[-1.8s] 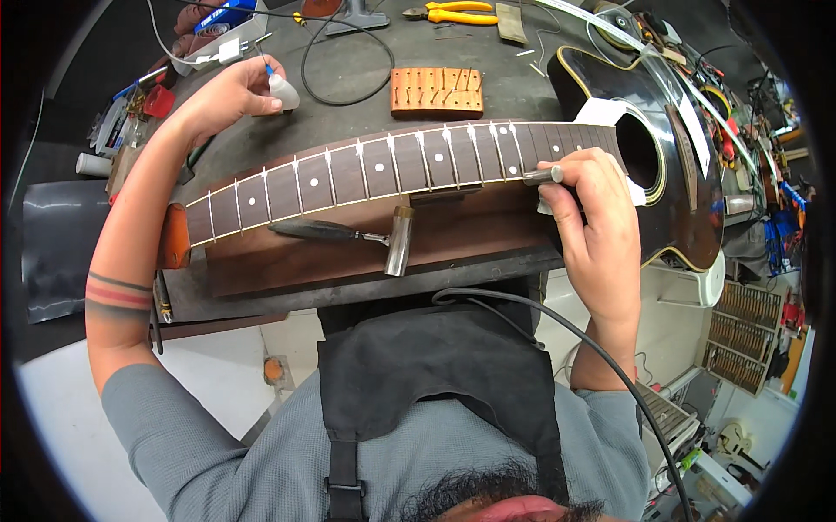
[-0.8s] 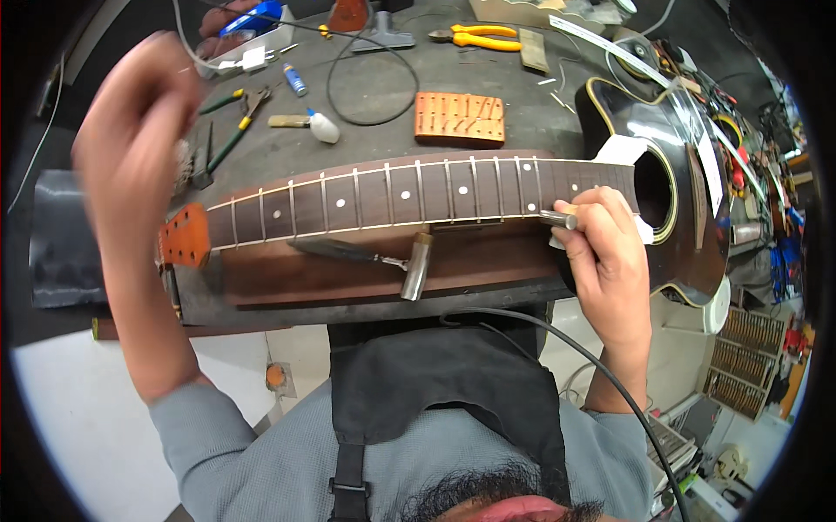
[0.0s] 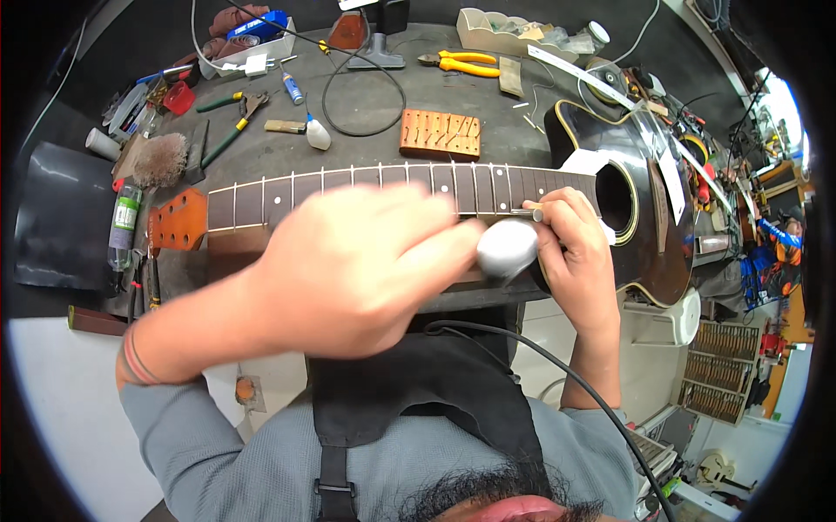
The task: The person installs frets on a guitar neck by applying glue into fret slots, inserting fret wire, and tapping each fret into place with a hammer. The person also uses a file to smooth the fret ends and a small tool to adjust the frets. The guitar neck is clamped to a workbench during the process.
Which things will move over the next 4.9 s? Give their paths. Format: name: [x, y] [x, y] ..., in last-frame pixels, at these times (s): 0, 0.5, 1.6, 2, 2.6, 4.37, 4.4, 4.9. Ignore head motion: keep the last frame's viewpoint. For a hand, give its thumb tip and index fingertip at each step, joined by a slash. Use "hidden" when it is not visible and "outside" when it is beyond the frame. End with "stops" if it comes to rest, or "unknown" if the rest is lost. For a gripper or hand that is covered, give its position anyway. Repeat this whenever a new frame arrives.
fretting hammer with black handle: [457, 245] [502, 165] [488, 161] [498, 152] [488, 151] [433, 264] stops
left hand: [420, 276]/[451, 247] [505, 207]/[518, 193] [510, 204]/[520, 187] [511, 203]/[522, 186] [509, 198]/[517, 180] [443, 306]/[449, 292] [444, 302]/[450, 287] [436, 296]/[456, 278]

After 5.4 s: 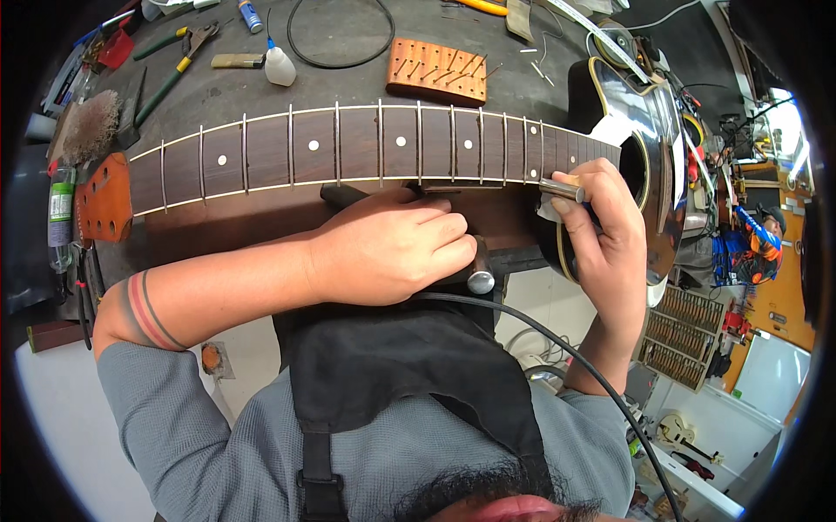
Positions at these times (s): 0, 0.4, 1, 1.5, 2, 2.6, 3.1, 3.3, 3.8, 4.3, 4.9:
fretting hammer with black handle: [423, 234] [422, 233] [422, 235] [422, 235] [422, 235] [421, 236] [419, 232] [418, 232] [408, 222] [392, 230] [316, 209]
small metal-headed mallet with blue handle: [563, 191] [564, 189] [564, 190] [566, 190] [566, 189] [565, 189] [587, 173] [611, 163] [653, 180] [624, 250] [505, 283]
left hand: [430, 266]/[455, 248] [432, 264]/[457, 247] [431, 266]/[457, 246] [431, 267]/[456, 245] [430, 266]/[457, 246] [431, 265]/[457, 247] [435, 256]/[454, 243] [435, 253]/[451, 242] [431, 243]/[451, 238] [409, 248]/[419, 241] [313, 211]/[330, 198]
right hand: [561, 201]/[567, 188] [560, 201]/[566, 186] [559, 201]/[574, 193] [559, 202]/[574, 194] [559, 202]/[572, 191] [559, 200]/[568, 185] [582, 182]/[575, 175] [606, 169]/[593, 164] [666, 184]/[643, 161] [641, 260]/[608, 228] [488, 305]/[478, 262]

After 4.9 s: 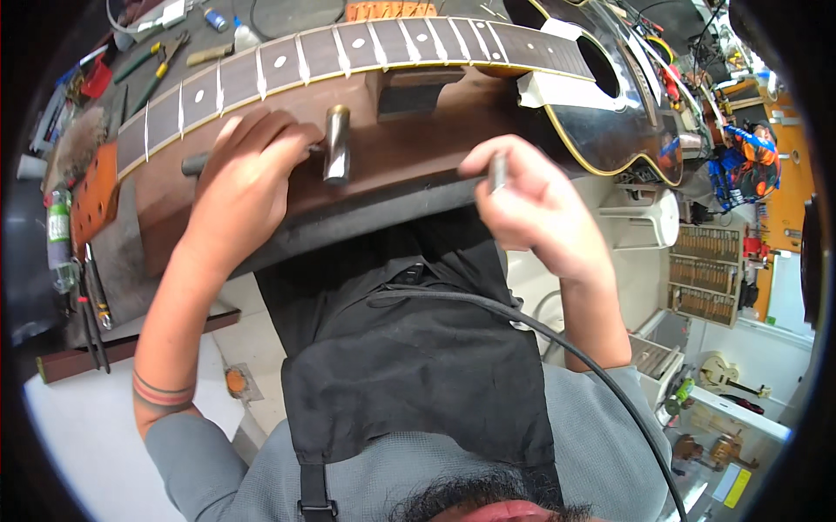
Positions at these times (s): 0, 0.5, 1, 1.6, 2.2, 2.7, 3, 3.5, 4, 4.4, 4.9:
white glue bottle with blue tip: [246, 38] [246, 38] [246, 38] [246, 38] [246, 43] [240, 19] outside outside [425, 36] [447, 72] [449, 73]
small metal-headed mallet with blue handle: [499, 174] [380, 198] [386, 223] [374, 209] [446, 225] [445, 213] [438, 219] [431, 217] [428, 225] stops
left hand: [293, 156]/[307, 137] [271, 171]/[287, 144] [247, 195]/[259, 161] [244, 187]/[255, 154] [217, 53]/[224, 20] [243, 42]/[244, 35] outside outside [423, 78]/[411, 7] [446, 111]/[460, 25] [435, 105]/[468, 27]
right hand: [486, 195]/[466, 164] [383, 228]/[368, 165] [400, 259]/[374, 194] [387, 254]/[351, 157] [423, 243]/[426, 212] [414, 221]/[443, 209] [413, 223]/[440, 209] [411, 230]/[437, 212] [416, 236]/[443, 217] [423, 245]/[437, 221] [419, 243]/[438, 223]

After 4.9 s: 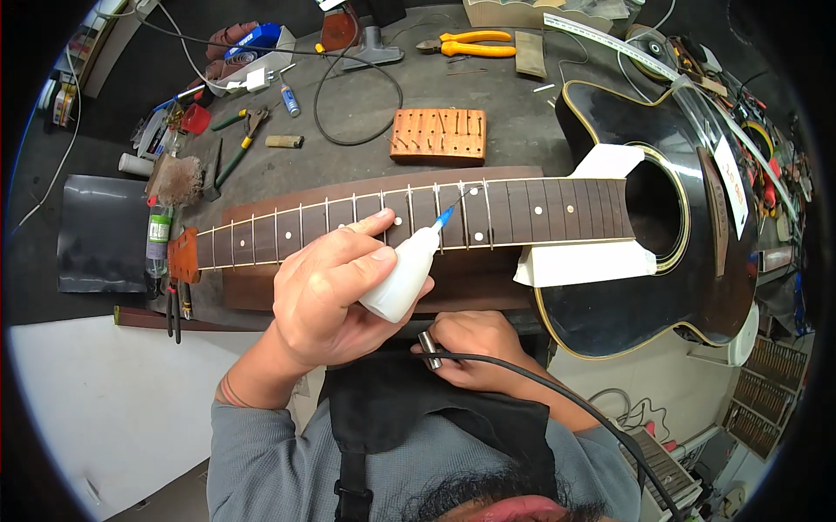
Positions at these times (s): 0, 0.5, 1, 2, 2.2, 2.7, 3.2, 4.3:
white glue bottle with blue tip: [404, 274] [408, 273] [412, 295] [416, 321] [417, 326] [413, 335] [409, 300] [417, 319]
left hand: [416, 278]/[407, 244] [420, 278]/[410, 247] [427, 296]/[415, 271] [429, 320]/[415, 307] [429, 323]/[416, 311] [423, 337]/[408, 322] [420, 303]/[421, 278] [423, 317]/[424, 301]

